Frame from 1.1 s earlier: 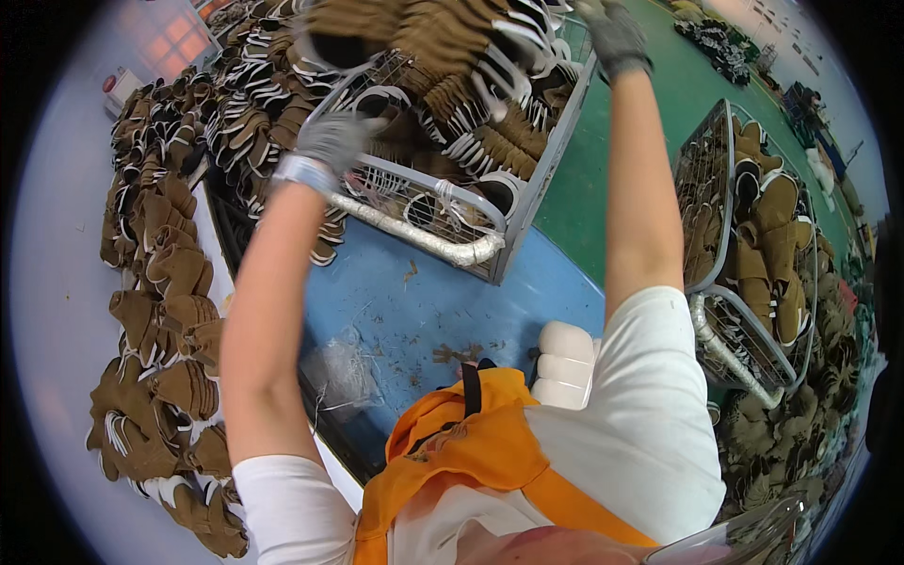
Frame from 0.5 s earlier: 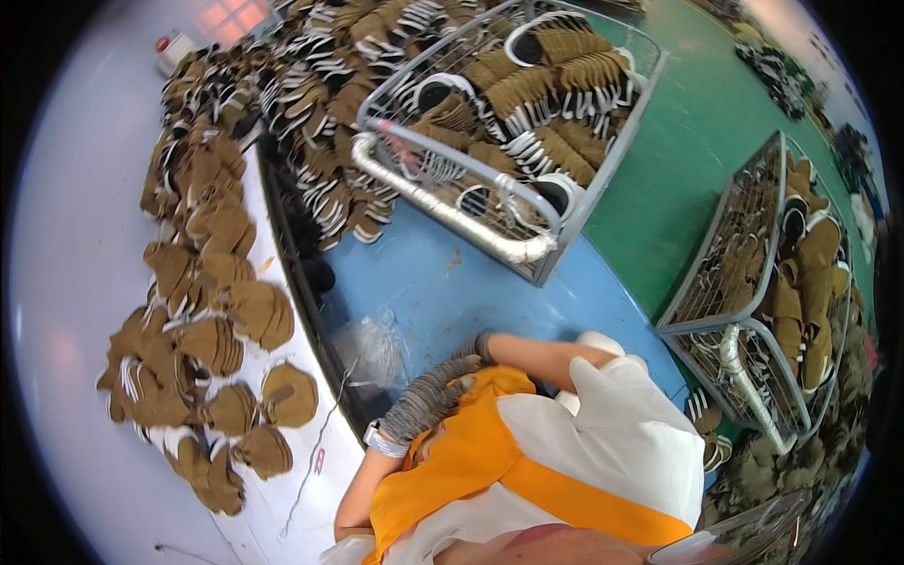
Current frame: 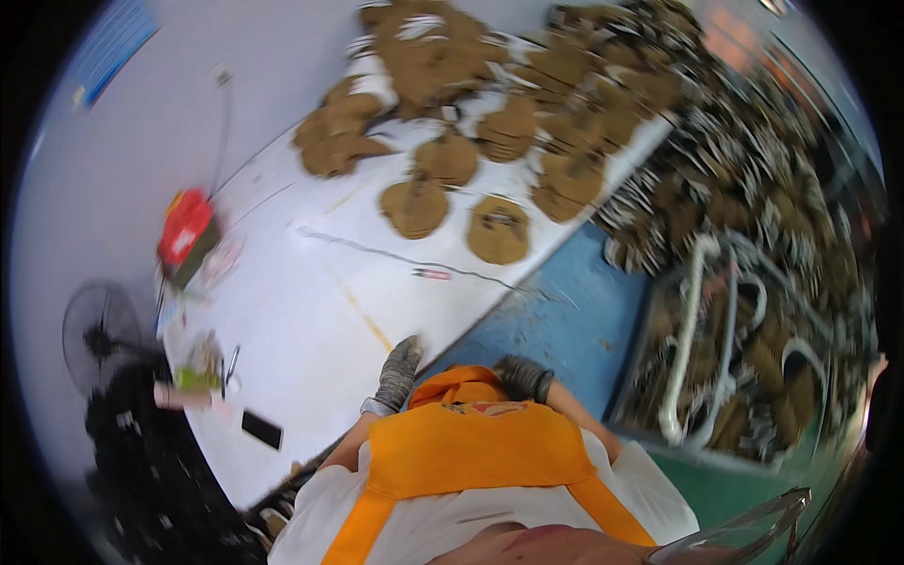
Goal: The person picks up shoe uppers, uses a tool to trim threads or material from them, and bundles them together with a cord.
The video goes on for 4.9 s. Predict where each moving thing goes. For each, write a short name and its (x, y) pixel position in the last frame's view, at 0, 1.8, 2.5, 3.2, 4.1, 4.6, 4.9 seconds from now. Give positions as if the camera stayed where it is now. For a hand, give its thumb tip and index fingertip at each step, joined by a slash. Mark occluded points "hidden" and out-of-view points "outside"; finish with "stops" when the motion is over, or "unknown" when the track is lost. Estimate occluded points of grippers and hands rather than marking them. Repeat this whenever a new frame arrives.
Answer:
bundle of brown shoe uppers tied with white cord: (339, 130) (301, 161) (216, 291) (313, 350) (289, 313) stops
left hand: (420, 353)/(412, 340) (334, 349)/(322, 334) (223, 396)/(243, 358) (312, 414)/(309, 413) (285, 355)/(285, 358) (315, 363)/(325, 362) (307, 358)/(310, 357)
right hand: (497, 381)/(498, 374) (294, 139)/(296, 125) (196, 257)/(196, 250) (354, 360)/(353, 333) (339, 292)/(349, 301) (438, 259)/(444, 252) (396, 278)/(395, 276)

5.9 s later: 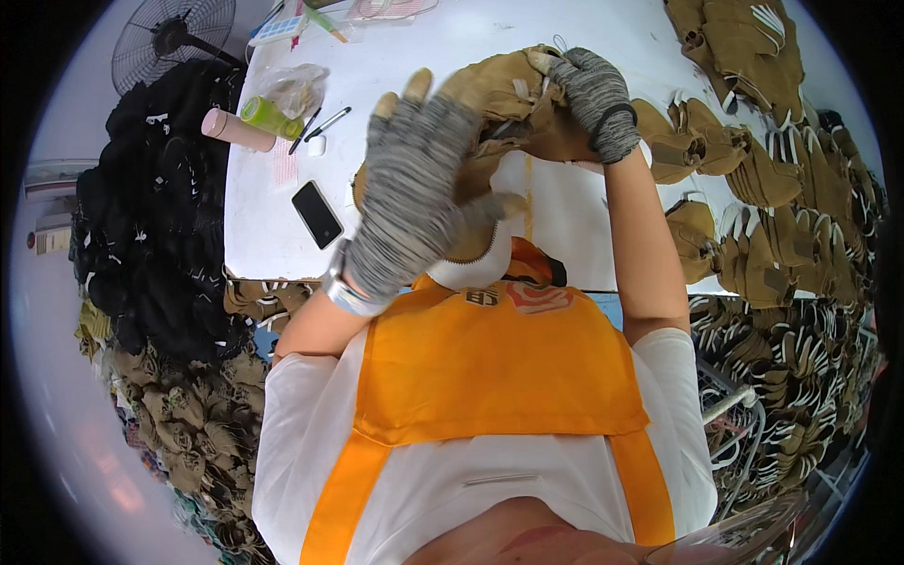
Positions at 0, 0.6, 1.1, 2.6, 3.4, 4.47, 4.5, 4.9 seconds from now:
bundle of brown shoe uppers tied with white cord: (480, 148) (472, 122) (487, 123) (480, 169) (480, 175) (504, 163) stops
left hand: (510, 200)/(479, 86) (442, 118)/(426, 69) (501, 126)/(493, 111) (476, 134)/(474, 113) (462, 126)/(479, 108) (476, 107)/(477, 99) (481, 124)/(478, 110) (483, 109)/(481, 97)
right hand: (533, 70)/(552, 67) (561, 112)/(577, 89) (519, 140)/(559, 88) (514, 140)/(555, 77) (545, 154)/(531, 125) (524, 125)/(534, 116) (531, 124)/(541, 117) (688, 175)/(693, 171)

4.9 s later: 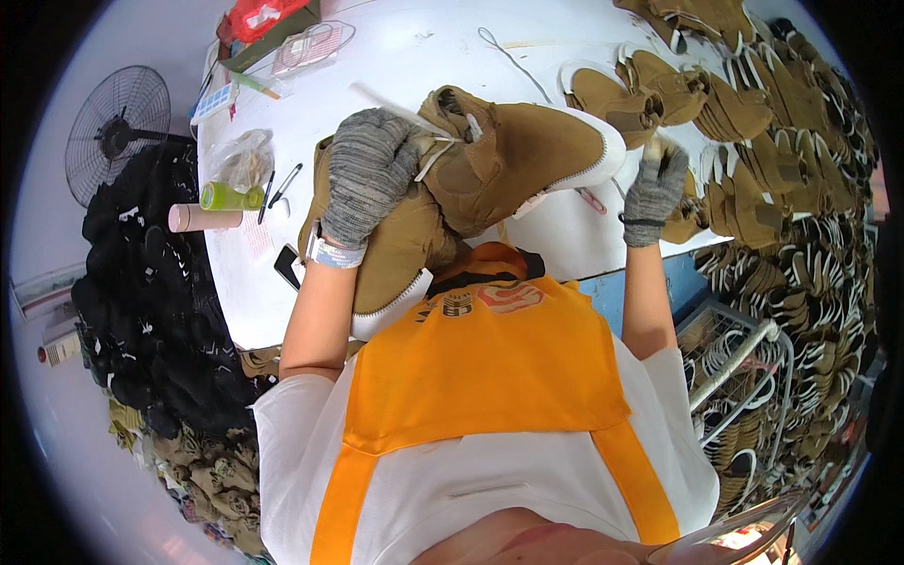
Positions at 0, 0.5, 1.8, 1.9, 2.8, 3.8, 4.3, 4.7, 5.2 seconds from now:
bundle of brown shoe uppers tied with white cord: (445, 191) (433, 196) (451, 223) (455, 223) (426, 214) (404, 219) (412, 223) (426, 215) (448, 217)
pink thread snips: (592, 199) (572, 199) (544, 134) (548, 135) (533, 143) (497, 127) (476, 120) (532, 128) (569, 147)
left hand: (416, 145)/(411, 132) (437, 170)/(434, 151) (491, 194)/(482, 182) (505, 193)/(492, 179) (431, 159)/(439, 152) (416, 141)/(417, 126) (443, 174)/(447, 158) (416, 189)/(419, 181) (443, 248)/(448, 177)
right hand: (650, 145)/(655, 138) (574, 207)/(582, 199) (516, 152)/(525, 126) (513, 150)/(517, 123) (512, 165)/(518, 111) (493, 168)/(507, 146) (479, 147)/(491, 101) (526, 134)/(526, 109) (541, 154)/(540, 128)

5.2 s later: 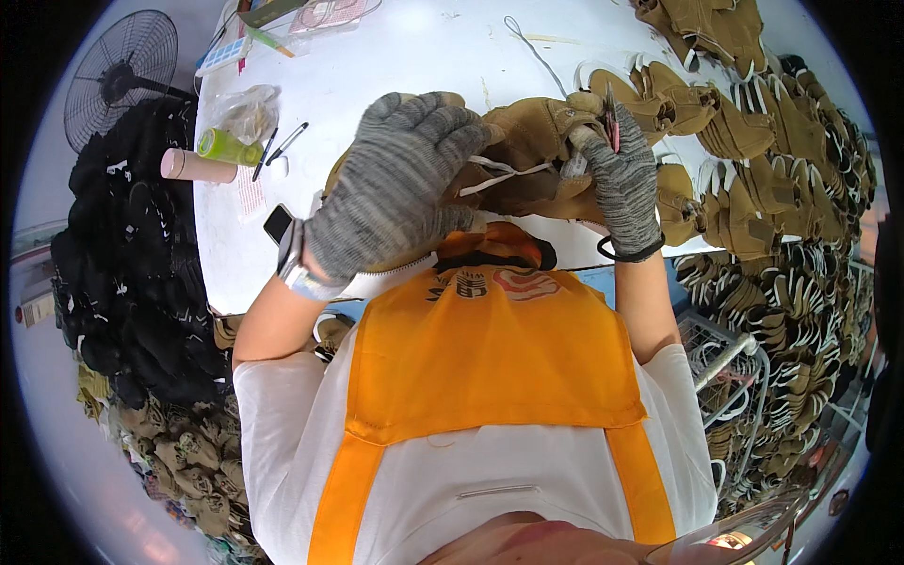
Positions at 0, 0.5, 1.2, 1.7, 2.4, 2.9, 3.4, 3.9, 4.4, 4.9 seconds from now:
bundle of brown shoe uppers tied with white cord: (480, 177) (479, 172) (480, 177) (461, 185) (467, 175) (468, 178) (466, 186) (471, 181) (501, 167) (514, 166)
pink thread snips: (613, 124) (620, 141) (529, 118) (510, 143) (554, 138) (584, 136) (583, 129) (580, 131) (578, 133) (536, 154)
left hand: (472, 206)/(493, 133) (479, 127)/(473, 110) (472, 87)/(477, 83) (465, 89)/(473, 80) (513, 169)/(521, 142) (505, 154)/(513, 137) (504, 141)/(506, 132) (508, 136)/(504, 124) (466, 144)/(484, 129) (491, 127)/(490, 114)
right hand: (578, 130)/(578, 108) (591, 145)/(600, 117) (518, 123)/(528, 102) (516, 141)/(511, 125) (569, 177)/(561, 158) (547, 127)/(552, 131) (543, 124)/(546, 124) (538, 119)/(541, 109) (580, 152)/(574, 135) (550, 173)/(549, 145)

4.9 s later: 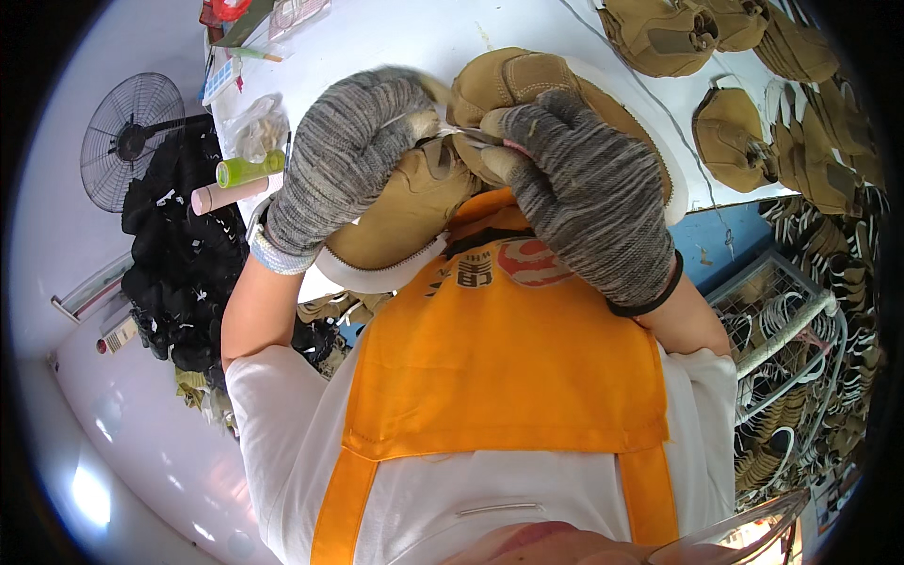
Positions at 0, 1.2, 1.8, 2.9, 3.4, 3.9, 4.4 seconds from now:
bundle of brown shoe uppers tied with white cord: (466, 162) (447, 164) (441, 173) (406, 200) (445, 180) (446, 174) (450, 175)
pink thread snips: (492, 138) (471, 124) (519, 108) (552, 152) hidden hidden hidden
left hand: (424, 122)/(425, 103) (408, 115)/(418, 100) (427, 148)/(434, 117) (431, 121)/(444, 84) (489, 188)/(499, 164) (478, 172)/(502, 144) (474, 178)/(485, 143)
right hand: (518, 157)/(505, 121) (492, 147)/(495, 109) (531, 126)/(523, 103) (502, 155)/(510, 109) (545, 201)/(548, 165) (546, 230)/(547, 205) (571, 257)/(571, 223)

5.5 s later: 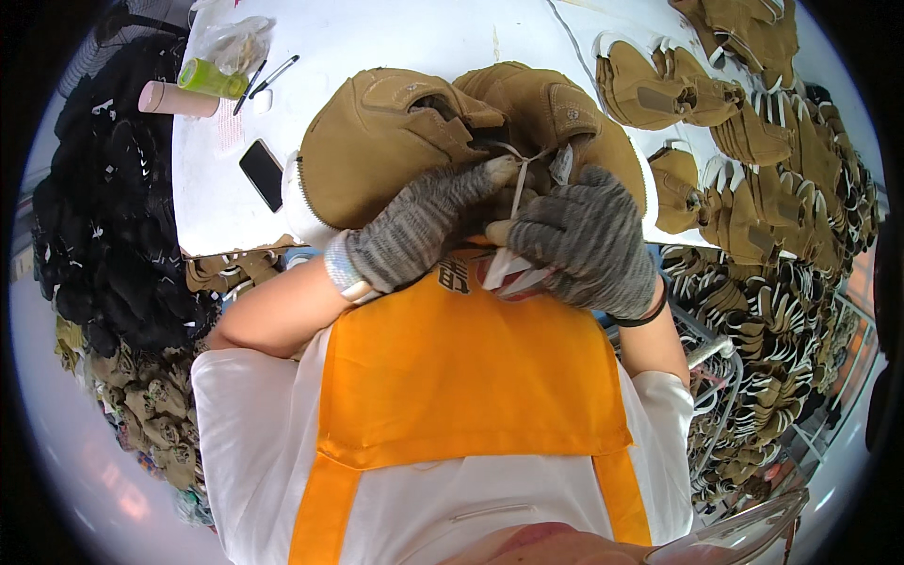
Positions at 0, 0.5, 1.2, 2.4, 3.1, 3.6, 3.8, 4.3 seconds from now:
bundle of brown shoe uppers tied with white cord: (463, 141) (464, 162) (452, 171) (454, 182) (456, 172) stops
left hand: (495, 164)/(527, 180) (511, 206)/(514, 171) (503, 195)/(494, 168) (513, 206)/(504, 175) (514, 196)/(509, 177) (507, 198)/(498, 175) stops
right hand: (517, 277)/(501, 233) (558, 264)/(534, 236) (572, 194)/(544, 167) (559, 196)/(543, 169) (562, 199)/(543, 168) stops

